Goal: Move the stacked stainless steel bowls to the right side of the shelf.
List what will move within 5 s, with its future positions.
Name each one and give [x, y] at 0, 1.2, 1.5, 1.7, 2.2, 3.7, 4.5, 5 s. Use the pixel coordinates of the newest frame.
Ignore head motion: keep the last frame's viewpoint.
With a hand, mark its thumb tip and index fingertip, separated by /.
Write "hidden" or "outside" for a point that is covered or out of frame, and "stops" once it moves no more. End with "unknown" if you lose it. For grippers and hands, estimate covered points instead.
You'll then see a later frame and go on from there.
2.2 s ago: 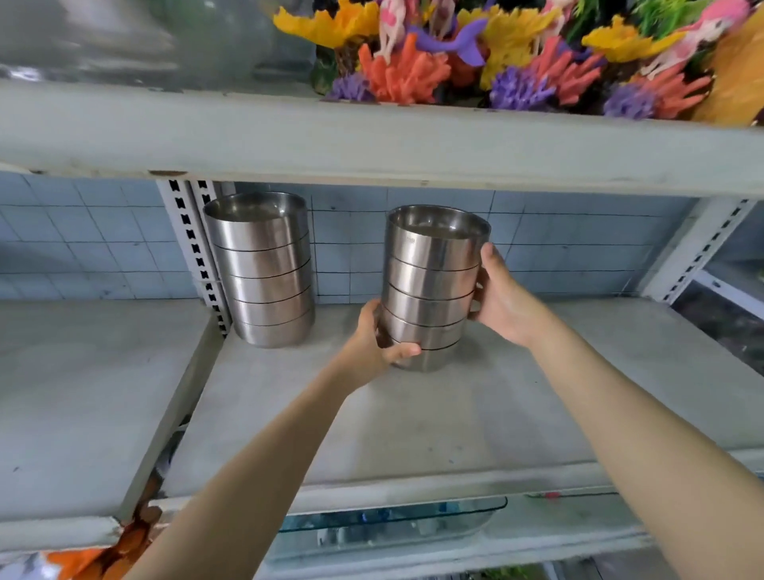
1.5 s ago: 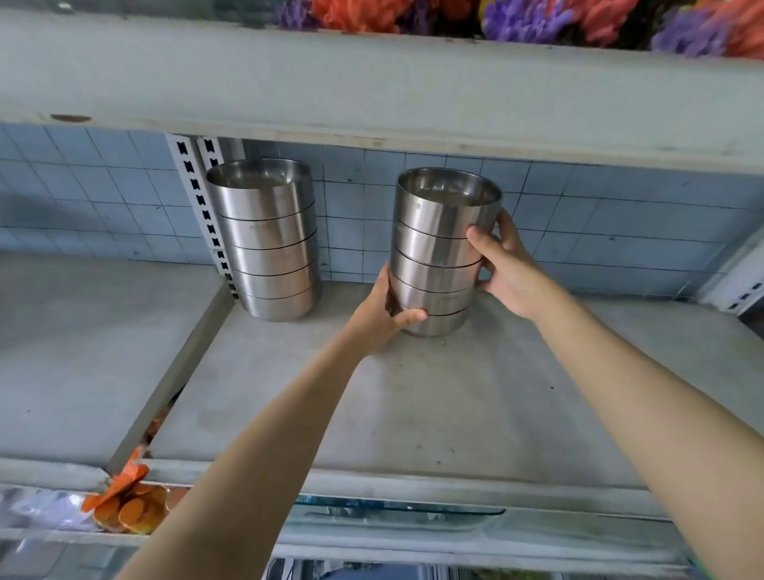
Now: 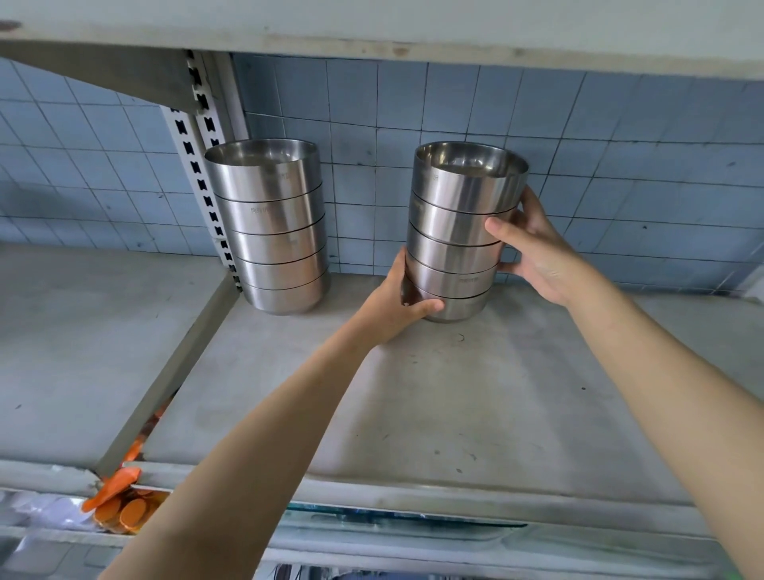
short stack of round steel bowls: hidden outside outside outside outside [115, 534] [559, 374] [597, 286]
left hand: [440, 306]/[408, 247] outside outside outside outside outside/[35, 428] [488, 349]/[487, 330] [598, 271]/[545, 269]
right hand: [480, 222]/[493, 184] [131, 443]/[146, 352] outside outside outside outside/[83, 510] [661, 380]/[579, 341] [692, 264]/[619, 262]

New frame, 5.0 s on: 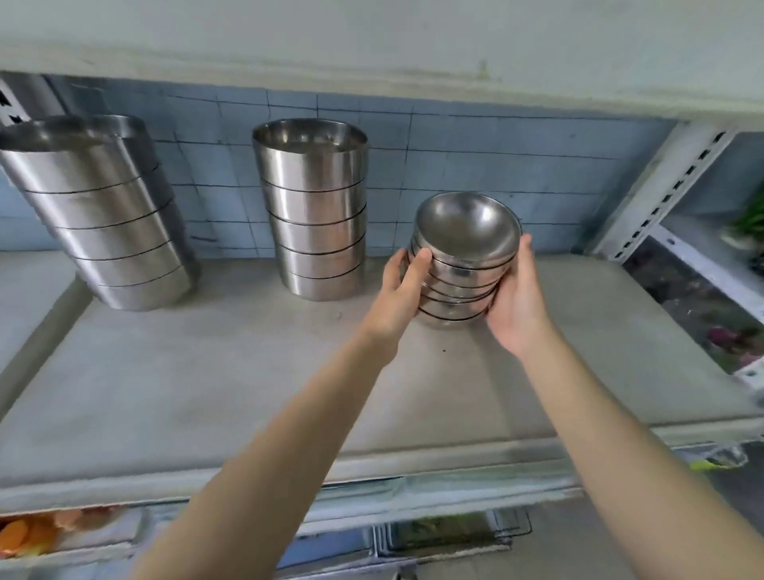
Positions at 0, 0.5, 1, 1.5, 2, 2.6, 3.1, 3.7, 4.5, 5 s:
short stack of round steel bowls: [462, 255] [452, 230] [453, 227] [446, 234] stops
left hand: [435, 246]/[408, 243] [427, 218]/[428, 230] [424, 221]/[431, 235] [387, 312]/[372, 275] outside outside outside outside outside outside
right hand: [518, 233]/[471, 232] [502, 199]/[456, 210] [499, 198]/[456, 206] [481, 263]/[486, 233] outside/[6, 381] outside outside outside outside outside

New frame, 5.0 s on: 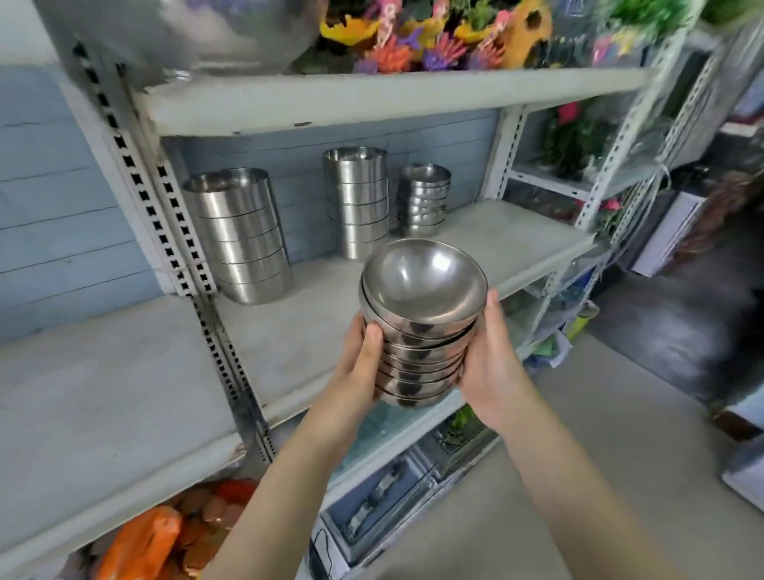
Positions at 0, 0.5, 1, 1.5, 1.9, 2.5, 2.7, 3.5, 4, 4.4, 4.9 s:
taller stack of round steel bowls: [420, 321] [501, 233] [495, 191] [480, 181] stops
left hand: [384, 323]/[384, 298] [480, 222]/[482, 222] [492, 184]/[471, 202] [476, 176]/[462, 192] [470, 178]/[462, 192] [473, 182]/[463, 196] [475, 181]/[457, 195] [452, 282]/[425, 260] [296, 544]/[210, 539] outside outside
right hand: [480, 289]/[427, 285] [544, 204]/[501, 208] [526, 165]/[494, 174] [508, 152]/[479, 165] [503, 153]/[475, 166] [503, 154]/[483, 167] [501, 152]/[478, 168] [480, 233]/[472, 211] [314, 391]/[281, 340] outside outside

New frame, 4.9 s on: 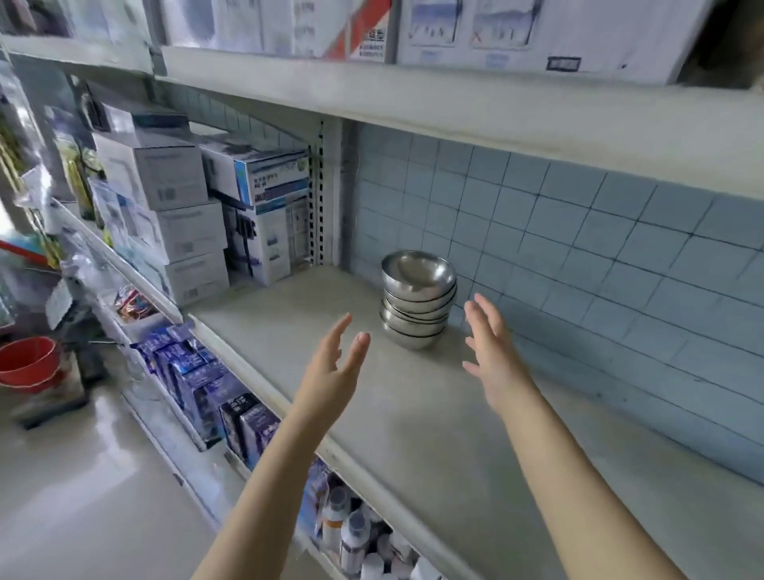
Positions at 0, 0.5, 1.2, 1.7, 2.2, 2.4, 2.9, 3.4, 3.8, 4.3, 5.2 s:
short stack of round steel bowls: [417, 299] [422, 295] [428, 302] [474, 344] outside outside hidden hidden hidden hidden hidden
left hand: [368, 331]/[353, 311] [377, 251]/[390, 257] [383, 249]/[408, 266] [431, 283]/[464, 299] outside unknown
right hand: [468, 299]/[474, 290] [442, 253]/[439, 272] [458, 271]/[434, 282] [508, 306]/[486, 312] unknown

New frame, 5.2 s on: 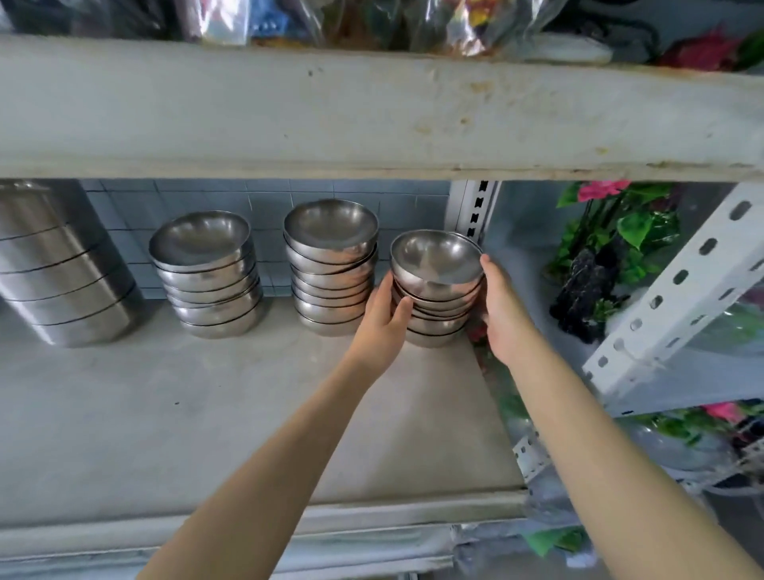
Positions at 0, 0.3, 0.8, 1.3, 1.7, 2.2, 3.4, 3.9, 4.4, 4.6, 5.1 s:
left hand: [405, 298]/[396, 270] [416, 294]/[398, 260] [426, 312]/[388, 263] [428, 313]/[386, 270] [424, 315]/[397, 271] [430, 307]/[393, 270] [435, 284]/[396, 243] [439, 286]/[399, 240] [440, 295]/[410, 249] [436, 301]/[407, 251] [439, 295]/[406, 245]
right hand: [477, 253]/[460, 266] [470, 254]/[466, 257] [476, 267]/[470, 267] [479, 263]/[468, 261] [480, 254]/[469, 253] [483, 245]/[472, 252] [495, 244]/[469, 269] [497, 246]/[478, 256] [484, 247]/[485, 237] [486, 247]/[486, 237] [487, 247]/[482, 243]

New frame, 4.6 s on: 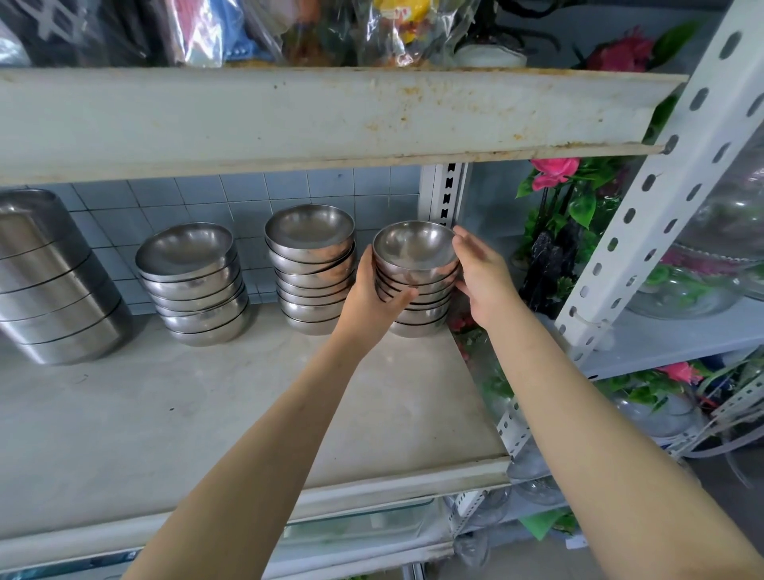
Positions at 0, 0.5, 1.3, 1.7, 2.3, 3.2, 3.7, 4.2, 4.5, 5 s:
left hand: [413, 290]/[382, 246] [415, 283]/[381, 240] [315, 310]/[287, 277] [299, 273]/[252, 242] [323, 273]/[264, 220] [315, 269]/[286, 231] [315, 268]/[281, 228] [311, 297]/[296, 264] [305, 288]/[280, 253] [305, 292]/[279, 257]
right hand: [454, 236]/[455, 227] [456, 236]/[452, 234] [413, 256]/[411, 241] [327, 274]/[364, 251] [314, 279]/[347, 248] [322, 281]/[357, 254] [319, 277]/[369, 241] [319, 277]/[351, 245] [319, 277]/[349, 248] [321, 276]/[342, 252]

